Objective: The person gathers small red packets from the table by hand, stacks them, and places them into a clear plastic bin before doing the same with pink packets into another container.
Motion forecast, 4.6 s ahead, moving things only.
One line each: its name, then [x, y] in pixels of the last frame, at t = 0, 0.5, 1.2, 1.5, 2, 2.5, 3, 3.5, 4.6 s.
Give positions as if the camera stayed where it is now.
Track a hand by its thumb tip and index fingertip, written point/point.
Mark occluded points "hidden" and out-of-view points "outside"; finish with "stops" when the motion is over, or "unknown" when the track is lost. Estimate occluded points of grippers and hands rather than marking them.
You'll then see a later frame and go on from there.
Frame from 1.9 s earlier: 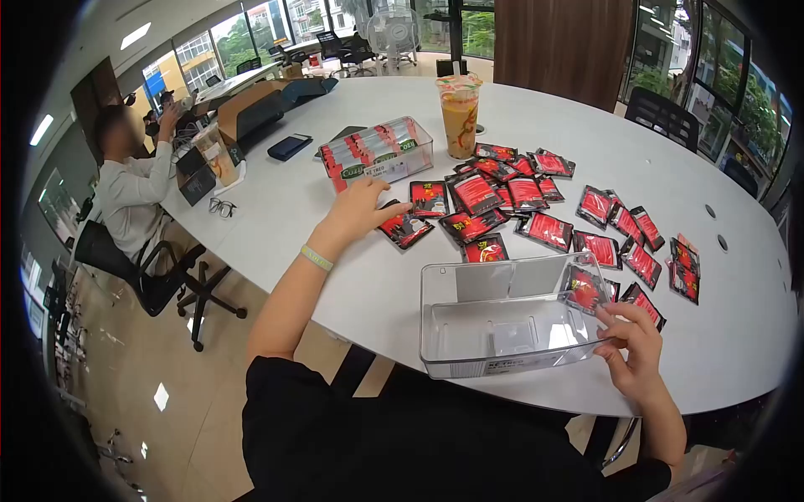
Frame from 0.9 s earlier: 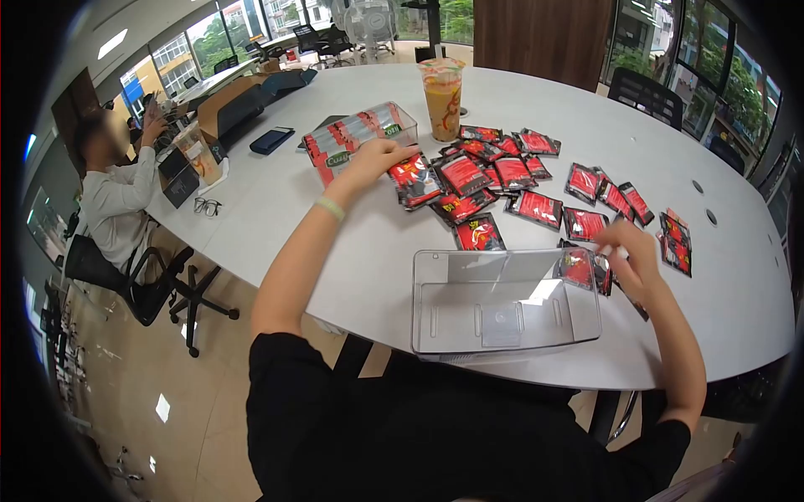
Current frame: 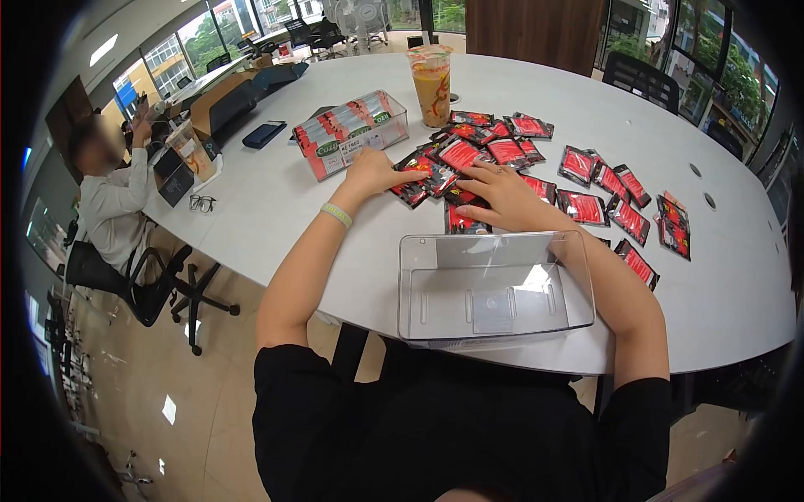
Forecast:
stack of red and black packets: [421, 177] [435, 161] [435, 172] [404, 157] [403, 161] [403, 161] [417, 163] [426, 170] [407, 162]
left hand: [422, 180]/[376, 184] [431, 146]/[430, 145] [440, 146]/[450, 143] [389, 125]/[408, 123] [379, 125]/[406, 129] [382, 123]/[402, 130] [426, 143]/[423, 137] [418, 138]/[433, 138] [430, 144]/[400, 128]
right hand: [463, 214]/[465, 185] [463, 216]/[470, 191] [464, 219]/[447, 193] [463, 202]/[466, 183] [465, 194]/[479, 185] [476, 185]/[470, 155] [480, 164]/[466, 150] [463, 185]/[450, 175] [460, 176]/[461, 170]

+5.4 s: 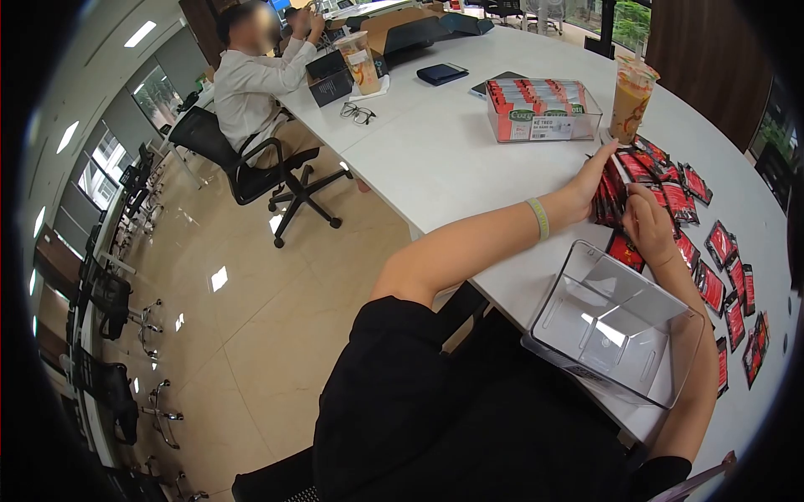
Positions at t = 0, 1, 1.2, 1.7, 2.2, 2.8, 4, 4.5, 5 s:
stack of red and black packets: [609, 192] [610, 176] [602, 166] [594, 164] [614, 181] [620, 196] [616, 196] [630, 187] [665, 335]
left hand: [614, 141]/[624, 162] [628, 193]/[605, 126] [621, 178]/[584, 114] [609, 162]/[571, 115] [626, 169]/[613, 133] [626, 193]/[645, 163] [635, 186]/[640, 179] [632, 140]/[648, 148] [559, 219]/[581, 209]
right hand: [628, 207]/[630, 197] [628, 189]/[627, 189] [625, 176]/[624, 195] [636, 190]/[641, 188] [635, 188]/[633, 172] [615, 233]/[612, 197] [601, 221]/[610, 196] [615, 217]/[620, 191] [636, 370]/[653, 323]

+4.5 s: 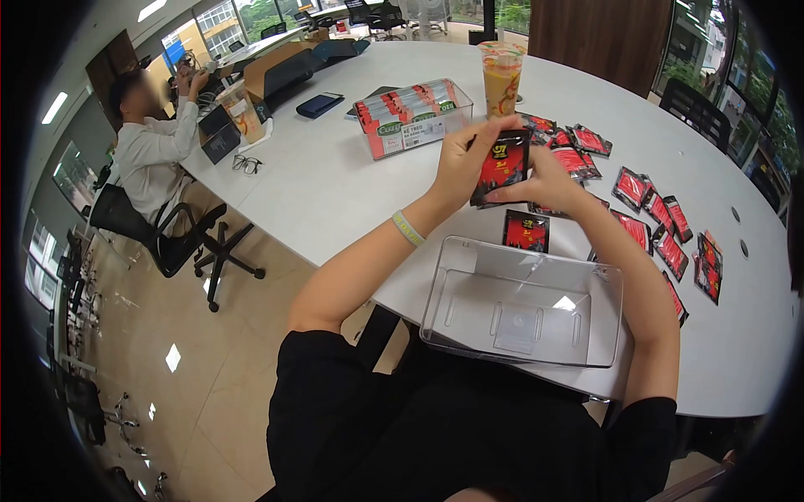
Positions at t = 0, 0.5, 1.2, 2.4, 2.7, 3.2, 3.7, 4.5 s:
clear plastic bin: [521, 302] [521, 302] [572, 322] stops
stack of red and black packets: [501, 167] [567, 300] [535, 296] [524, 307] stops
stack of red and black packets: hidden [552, 196] [552, 196] [558, 194] [552, 185] [491, 149] [526, 179] [485, 149]
left hand: [490, 122]/[514, 123] [422, 221]/[451, 204] [525, 326]/[515, 256] [519, 228]/[525, 210] [524, 128]/[516, 136] [485, 129]/[500, 138] [528, 165]/[533, 166] [496, 147]/[500, 144]
right hand: [494, 200]/[496, 173] [551, 342]/[557, 291] [529, 347]/[550, 304] [574, 195]/[576, 178] [557, 204]/[562, 178] [527, 234]/[529, 196] [543, 181]/[553, 164] [566, 164]/[569, 163]

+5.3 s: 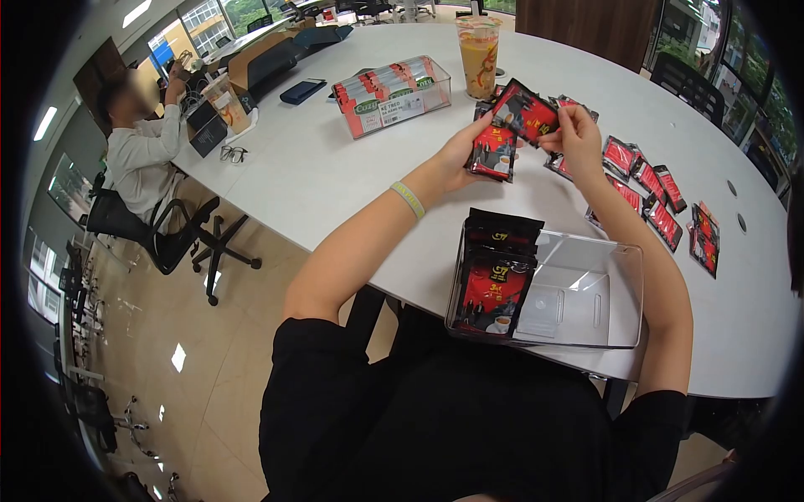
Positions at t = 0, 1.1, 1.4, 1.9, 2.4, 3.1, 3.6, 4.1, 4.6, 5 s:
stack of red and black packets: [494, 143] [530, 176] [504, 135] [502, 147] [515, 158] [497, 142] [485, 136] [496, 134] [501, 151] [514, 155]
left hand: [492, 116]/[514, 137] [538, 201]/[546, 181] [509, 135]/[516, 131] [486, 108]/[520, 119] [534, 147]/[534, 143] [512, 142]/[486, 99] [497, 117]/[473, 100] [493, 130]/[495, 113] [510, 136]/[528, 146] [537, 156]/[519, 128]
right hand: [558, 113]/[552, 117] [527, 141]/[534, 135] [522, 156]/[534, 112] [505, 191]/[499, 141] [504, 205]/[524, 118] [552, 157]/[561, 149] [551, 123]/[540, 124] [512, 155]/[519, 144] [504, 201]/[514, 124] [506, 200]/[522, 114]

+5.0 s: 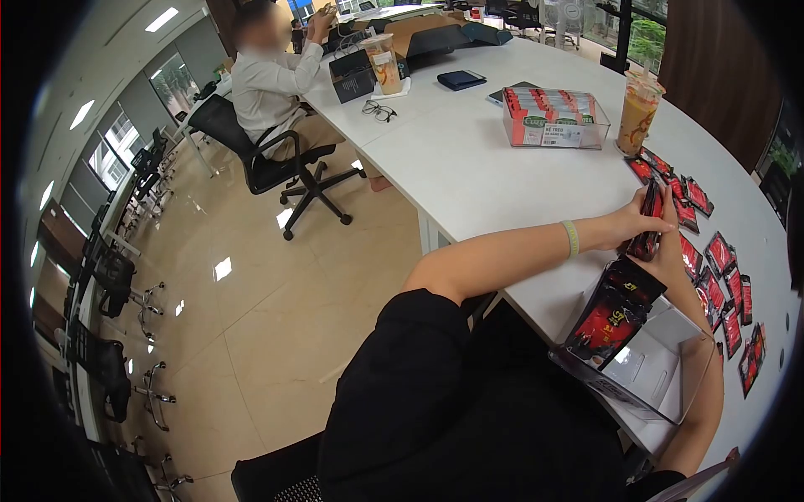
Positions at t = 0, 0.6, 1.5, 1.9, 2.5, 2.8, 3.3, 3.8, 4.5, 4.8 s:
stack of red and black packets: [648, 220] [651, 225] [620, 190] [616, 178] [618, 176] [611, 176] [626, 191] [640, 202] [615, 176] [630, 192]
left hand: [668, 228]/[657, 197] [674, 238]/[651, 190] [642, 172]/[621, 168] [621, 152]/[595, 149] [628, 150]/[621, 165] [624, 150]/[612, 159] [650, 190]/[639, 161] [659, 222]/[641, 164] [624, 150]/[619, 160] [630, 153]/[650, 180]
right hand: [628, 257]/[667, 186] [632, 255]/[670, 194] [657, 204]/[658, 183] [651, 202]/[651, 200] [647, 187]/[636, 190] [664, 185]/[665, 183] [665, 188]/[666, 174] [674, 197]/[673, 195] [685, 183]/[681, 177] [656, 195]/[651, 183]

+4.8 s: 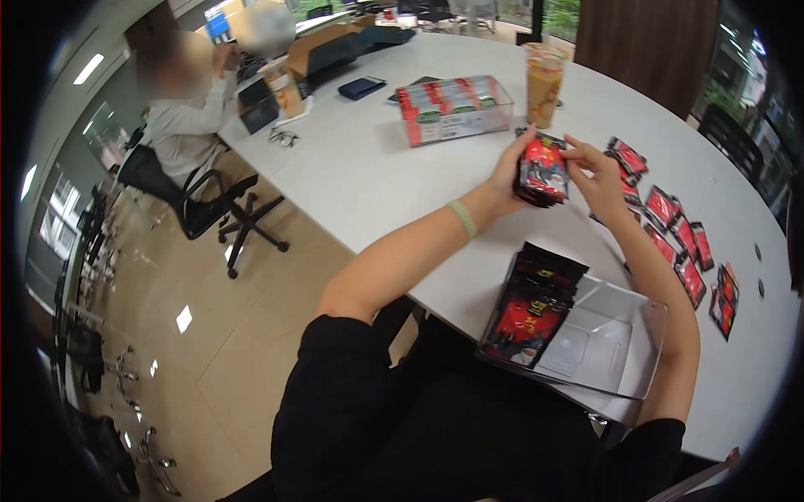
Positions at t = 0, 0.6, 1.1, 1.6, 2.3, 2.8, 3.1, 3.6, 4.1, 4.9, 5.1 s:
stack of red and black packets: [541, 168] [549, 182] [554, 214] [561, 184] [552, 187] [553, 187] [551, 186] [556, 179] [552, 184] [544, 185] [544, 188]
left hand: [531, 128]/[561, 152] [561, 169]/[569, 174] [572, 201]/[579, 216] [578, 178]/[586, 183] [565, 158]/[571, 168] [567, 160]/[565, 158] [566, 167]/[567, 165] [563, 149]/[568, 157] [553, 152]/[562, 161] [539, 152]/[562, 172] [540, 153]/[563, 173]
right hand: [572, 165]/[564, 153] [541, 232]/[556, 135] [555, 247]/[573, 147] [562, 229]/[606, 116] [546, 225]/[564, 138] [543, 226]/[569, 140] [543, 221]/[559, 143] [551, 221]/[571, 134] [554, 230]/[563, 133] [632, 226]/[671, 120] [599, 329]/[596, 248]

